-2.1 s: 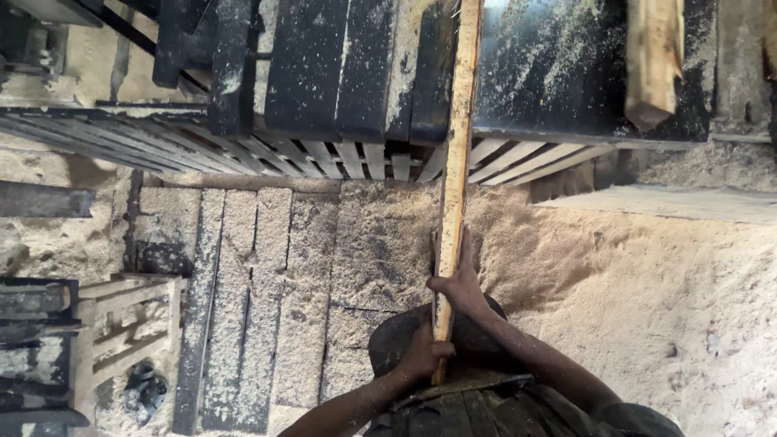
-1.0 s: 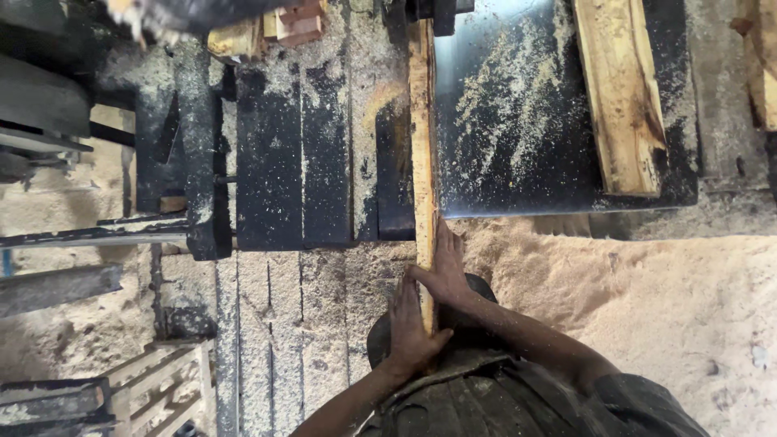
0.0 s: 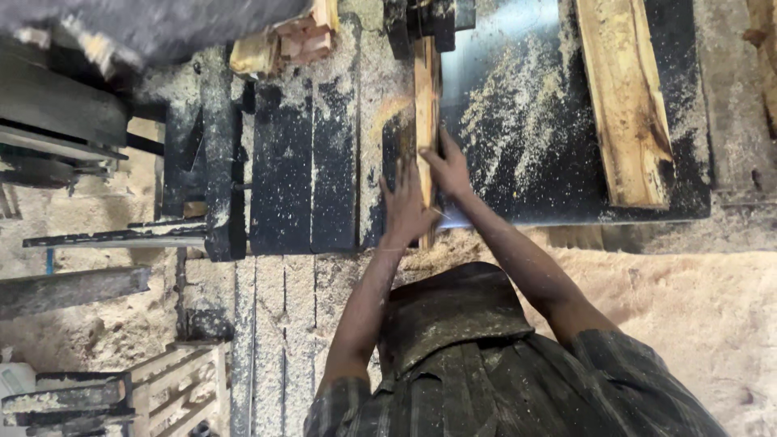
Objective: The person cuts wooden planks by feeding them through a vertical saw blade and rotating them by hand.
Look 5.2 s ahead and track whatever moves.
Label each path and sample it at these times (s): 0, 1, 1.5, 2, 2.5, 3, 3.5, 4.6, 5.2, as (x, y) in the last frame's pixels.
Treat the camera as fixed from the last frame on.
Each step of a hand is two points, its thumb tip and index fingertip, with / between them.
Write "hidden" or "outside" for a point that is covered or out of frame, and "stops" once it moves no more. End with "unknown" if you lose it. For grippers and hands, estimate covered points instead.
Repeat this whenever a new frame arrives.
bark-edged wooden slab: (623, 97) (587, 148) (565, 181) (505, 234) (430, 313) (398, 272) (405, 165) (425, 115) (424, 140)
left hand: (439, 210)/(410, 160) (260, 195)/(266, 171) (246, 182)/(249, 172) (482, 325)/(470, 301) (422, 403)/(433, 373) (434, 406)/(404, 342) (441, 342)/(404, 277) (450, 234)/(416, 176) (436, 261)/(419, 223)
right hand: (419, 149)/(441, 122) (553, 191)/(617, 147) (533, 202)/(606, 164) (469, 297)/(530, 261) (413, 369)/(456, 309) (396, 319)/(433, 260) (403, 261)/(439, 204) (409, 153)/(452, 116) (435, 242)/(435, 225)

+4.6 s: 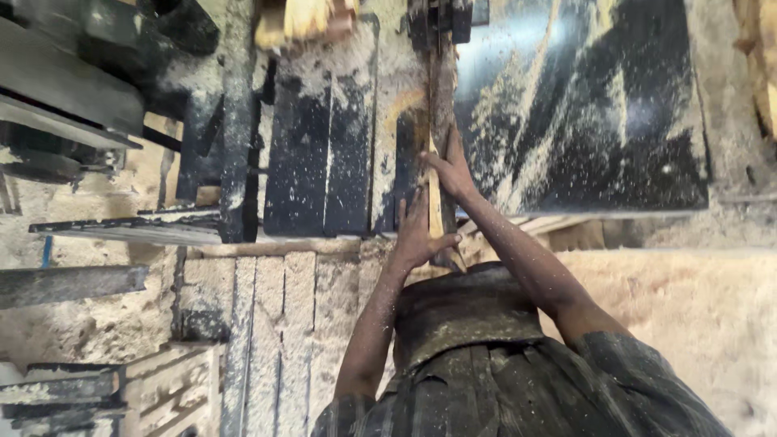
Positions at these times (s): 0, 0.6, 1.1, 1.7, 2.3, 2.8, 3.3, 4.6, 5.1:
bark-edged wooden slab: (442, 127) (429, 154) (432, 147) (649, 107) stops
thin plank with dark bark: hidden hidden hidden outside outside outside (568, 210) (411, 220) (422, 186)
left hand: (461, 242)/(427, 186) (448, 268)/(431, 232) (440, 238)/(422, 189) (445, 226)/(416, 197) (434, 216)/(405, 192) (440, 221)/(420, 192) (474, 284)/(450, 256) (431, 377)/(407, 322) (436, 343)/(416, 287)
right hand: (420, 164)/(461, 130) (446, 250)/(446, 233) (465, 199)/(463, 191) outside outside outside (559, 268)/(535, 290) (401, 312)/(432, 258) (404, 265)/(446, 227)

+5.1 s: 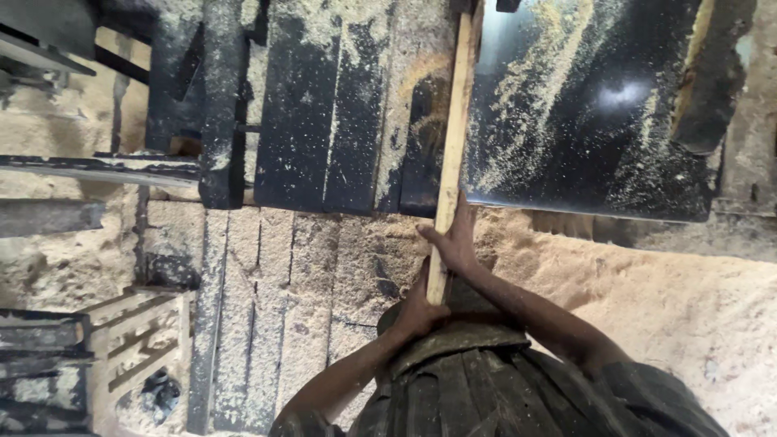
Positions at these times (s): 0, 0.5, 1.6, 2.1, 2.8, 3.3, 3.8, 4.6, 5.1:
bark-edged wooden slab: (713, 73) (713, 73) (713, 73) (661, 75) (504, 186) (416, 196) (426, 136) (426, 102) (442, 64)
thin plank with dark bark: (455, 146) (456, 98) (458, 62) (433, 65) hidden hidden hidden hidden hidden
left hand: (450, 312)/(430, 253) (460, 238)/(434, 185) (452, 162)/(437, 119) (434, 198)/(402, 150) (474, 317)/(473, 282) (417, 352)/(409, 305) (415, 294)/(406, 251) (419, 235)/(403, 206) (435, 178)/(414, 143)
right hand: (420, 230)/(467, 191) (427, 162)/(467, 126) (447, 133)/(472, 109) (592, 65)/(661, 34) (479, 293)/(501, 254) (386, 287)/(422, 231) (390, 214)/(438, 168) (412, 219)/(438, 190) (420, 154)/(449, 126)

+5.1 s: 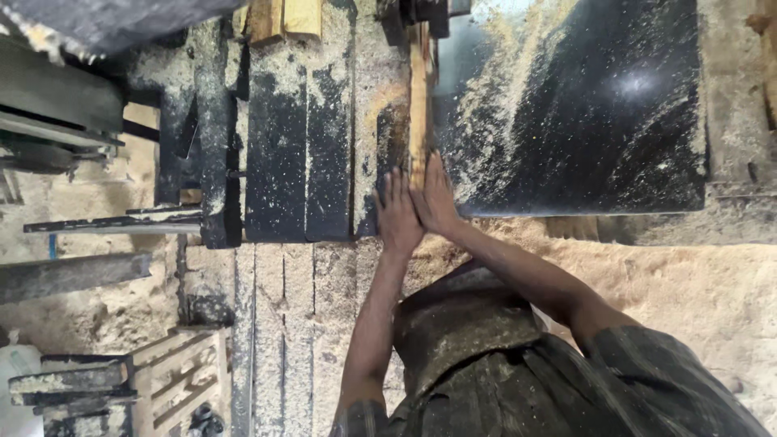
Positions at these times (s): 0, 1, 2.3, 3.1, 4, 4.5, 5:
bark-edged wooden slab: (420, 97) outside hidden hidden hidden hidden hidden
thick curved wooden slab: hidden hidden (436, 255) (427, 211) (427, 137) (427, 101) (428, 76)
left hand: (428, 201)/(404, 171) (418, 218)/(375, 187) (437, 379)/(427, 333) (419, 335)/(417, 293) (428, 241)/(409, 212) (426, 192)/(408, 166) (426, 140)/(404, 113)
right hand: (410, 181)/(435, 151) (740, 0)/outside (441, 383)/(476, 316) (431, 344)/(470, 279) (431, 250)/(462, 200) (433, 200)/(464, 152) (433, 150)/(467, 99)

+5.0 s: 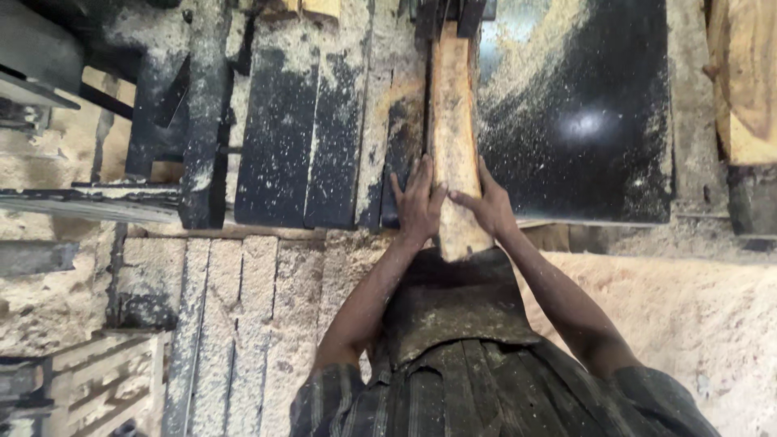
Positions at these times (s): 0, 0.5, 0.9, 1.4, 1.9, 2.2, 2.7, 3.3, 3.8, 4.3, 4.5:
thick curved wooden slab: (455, 127) (444, 140) (441, 121) (447, 100) (445, 88) (458, 95) (480, 107) (506, 122) (446, 193) (400, 234) (402, 216)
dark flat spacer board: (404, 140) (404, 140) (404, 140) (396, 154) (392, 173) (407, 248) (379, 216) (370, 127) stops
left hand: (444, 185)/(425, 156) (450, 271)/(422, 232) (452, 223)/(419, 185) (403, 239)/(385, 241) (391, 245)/(378, 244) (389, 363)/(366, 350) (382, 340)/(371, 319) (512, 202)/(511, 201) (434, 300)/(415, 277) (396, 369)/(395, 338) (397, 361)/(395, 329)
right hand: (451, 195)/(484, 154) (445, 233)/(464, 209) (450, 180)/(463, 158) (462, 115)/(468, 96) (436, 138)/(458, 116) (397, 306)/(399, 279) (377, 292)/(387, 241) (420, 133)/(439, 96) (420, 240)/(466, 197) (378, 316)/(425, 252) (381, 303)/(429, 243)

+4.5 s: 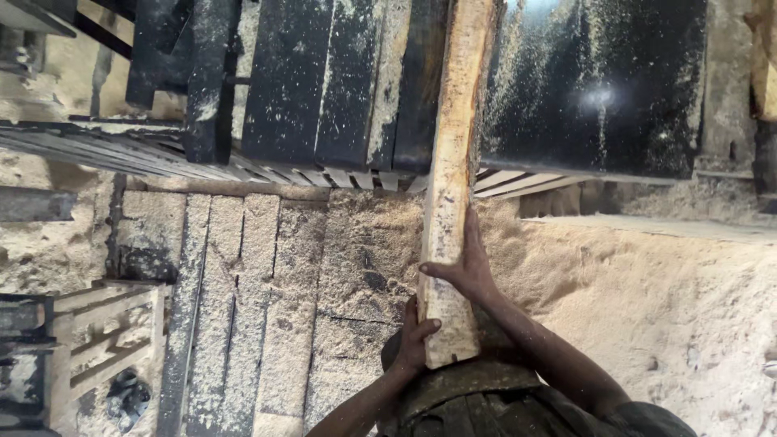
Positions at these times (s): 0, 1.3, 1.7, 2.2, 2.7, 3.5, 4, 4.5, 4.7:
thick curved wooden slab: (456, 176) (474, 81) (448, 71) (484, 58) (507, 40) (501, 19) outside stops
wide yellow wooden plank: outside outside outside outside outside outside outside (697, 77) (580, 157)
left hand: (435, 325)/(430, 293) (437, 221)/(429, 201) (462, 254)/(413, 199) (473, 229)/(434, 173) (475, 200)/(449, 141) (470, 162)/(437, 110) (467, 156)/(444, 112) (458, 167)/(442, 128) (494, 220)/(479, 188)
right hand: (424, 268)/(475, 205) (428, 157)/(490, 93) (431, 184)/(463, 127) (466, 189)/(493, 157) (476, 156)/(510, 124) outside outside (600, 148)/(631, 151) (505, 253)/(521, 253)

